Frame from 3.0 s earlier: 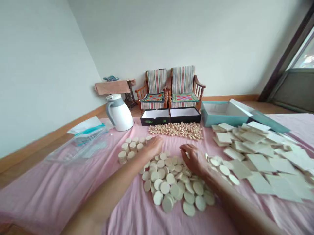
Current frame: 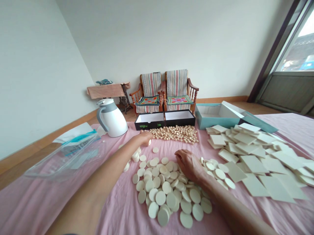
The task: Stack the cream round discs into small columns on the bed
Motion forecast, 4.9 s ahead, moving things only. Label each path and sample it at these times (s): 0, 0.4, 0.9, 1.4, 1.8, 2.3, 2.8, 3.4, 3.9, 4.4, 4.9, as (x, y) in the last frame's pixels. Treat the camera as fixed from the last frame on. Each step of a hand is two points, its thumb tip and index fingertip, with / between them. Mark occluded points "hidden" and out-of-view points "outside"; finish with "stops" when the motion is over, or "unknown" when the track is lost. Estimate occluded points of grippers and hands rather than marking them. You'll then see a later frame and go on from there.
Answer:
cream round disc: (156, 150) (156, 150) (156, 150) (156, 150) (156, 150) (156, 150) (156, 150) (156, 145) (153, 144) stops
cream round disc: (143, 158) (143, 158) (143, 158) (143, 158) (143, 158) (143, 158) (143, 158) (143, 158) (143, 158) (145, 157) (153, 155)
left hand: (153, 143)/(154, 140) (149, 144)/(153, 140) (151, 143)/(152, 142) (149, 143)/(151, 142) (148, 142)/(151, 136) (146, 172)/(150, 176) (146, 175)/(151, 180) (146, 175)/(151, 179) (144, 177)/(148, 182) stops
right hand: (178, 156)/(175, 158) (178, 157)/(176, 158) (178, 157)/(175, 158) (178, 156)/(175, 157) (178, 157)/(175, 158) (178, 157)/(175, 157) (169, 158)/(166, 155) (157, 146)/(156, 144) (155, 146)/(154, 144) (147, 159)/(145, 157) (156, 157)/(153, 153)

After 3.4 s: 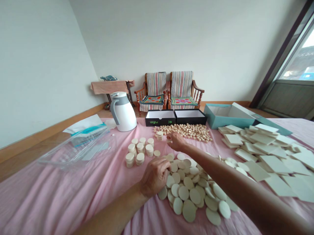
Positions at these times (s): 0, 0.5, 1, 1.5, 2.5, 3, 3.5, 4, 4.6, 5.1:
cream round disc: (157, 153) (157, 153) (159, 152) (168, 150) (170, 148) (167, 138) (167, 139) hidden hidden hidden
cream round disc: hidden hidden hidden hidden hidden (172, 156) (172, 155) (167, 138) stops
right hand: (170, 142)/(168, 140) (168, 142)/(166, 140) (160, 153)/(157, 152) (170, 152)/(166, 148) (172, 151)/(171, 149) (169, 140)/(168, 139) (175, 158)/(171, 154) (172, 139)/(169, 139) (175, 146)/(172, 144) (183, 155)/(176, 153)

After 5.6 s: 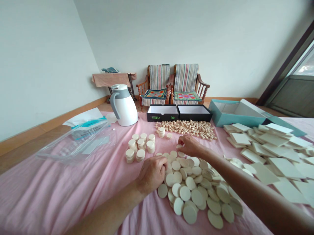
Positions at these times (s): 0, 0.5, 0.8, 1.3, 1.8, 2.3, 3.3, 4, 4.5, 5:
cream round disc: (180, 146) (178, 144) (169, 134) (169, 134) (169, 134) hidden hidden hidden hidden hidden
cream round disc: (181, 154) (181, 154) (181, 154) (181, 154) (180, 149) (169, 134) stops
left hand: (160, 167)/(165, 172) (160, 168)/(165, 171) (160, 168)/(165, 172) (160, 168)/(165, 172) (160, 167)/(165, 172) (160, 168)/(166, 172) (159, 165)/(166, 169) (132, 170)/(137, 168) (133, 169)/(139, 168) (131, 167)/(137, 163)
right hand: (180, 147)/(180, 146) (180, 145)/(178, 143) (172, 134)/(171, 134) (181, 149)/(177, 148) (182, 151)/(178, 147) (175, 136)/(173, 134) (176, 150)/(172, 149) (153, 163)/(150, 161) (149, 165)/(148, 164) (148, 161)/(146, 159)

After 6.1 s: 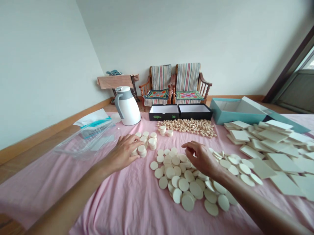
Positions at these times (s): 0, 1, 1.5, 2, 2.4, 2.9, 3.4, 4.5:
cream round disc: (174, 151) (174, 151) (174, 151) (174, 151) (174, 151) (176, 149) (174, 144) (170, 130)
left hand: (139, 153)/(146, 145) (143, 152)/(148, 151) (145, 153)/(149, 151) (156, 146)/(157, 146) (174, 151)/(179, 150) (175, 151)/(178, 148) (174, 148)/(177, 146) (171, 131)/(173, 130)
right hand: (188, 150)/(182, 149) (192, 153)/(185, 151) (192, 154)/(185, 151) (200, 145)/(195, 143) stops

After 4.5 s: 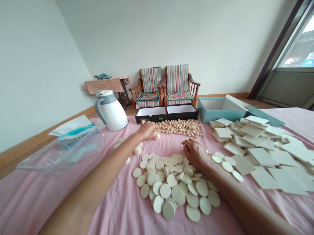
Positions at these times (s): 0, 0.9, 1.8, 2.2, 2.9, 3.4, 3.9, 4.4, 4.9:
cream round disc: hidden (162, 147) (156, 133) (157, 134) (158, 136) (156, 132) stops
left hand: (157, 134)/(158, 133) (163, 150)/(162, 149) (156, 135)/(158, 133) (162, 142)/(166, 139) (158, 141)/(164, 137) (155, 135)/(160, 130) (160, 157)/(166, 155) (157, 167)/(161, 161) (158, 167)/(164, 159)

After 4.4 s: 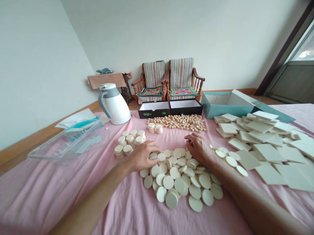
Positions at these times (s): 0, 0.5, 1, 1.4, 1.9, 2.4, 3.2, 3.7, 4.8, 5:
cream round disc: hidden hidden (163, 155) (163, 155) (163, 153) (165, 130) (165, 130) (165, 130) hidden hidden
cream round disc: hidden hidden hidden hidden hidden hidden (175, 151) (173, 138) (165, 129) (164, 129)
left hand: (159, 160)/(164, 154) (161, 160)/(167, 152) (154, 152)/(162, 151) (150, 151)/(152, 158) stops
right hand: (189, 141)/(184, 140) (189, 142)/(184, 140) (189, 141)/(184, 140) (169, 154)/(163, 150) (166, 157)/(160, 154) (166, 131)/(165, 130) (182, 155)/(173, 152) (182, 138)/(177, 141) (172, 131)/(169, 130) (180, 145)/(177, 144)

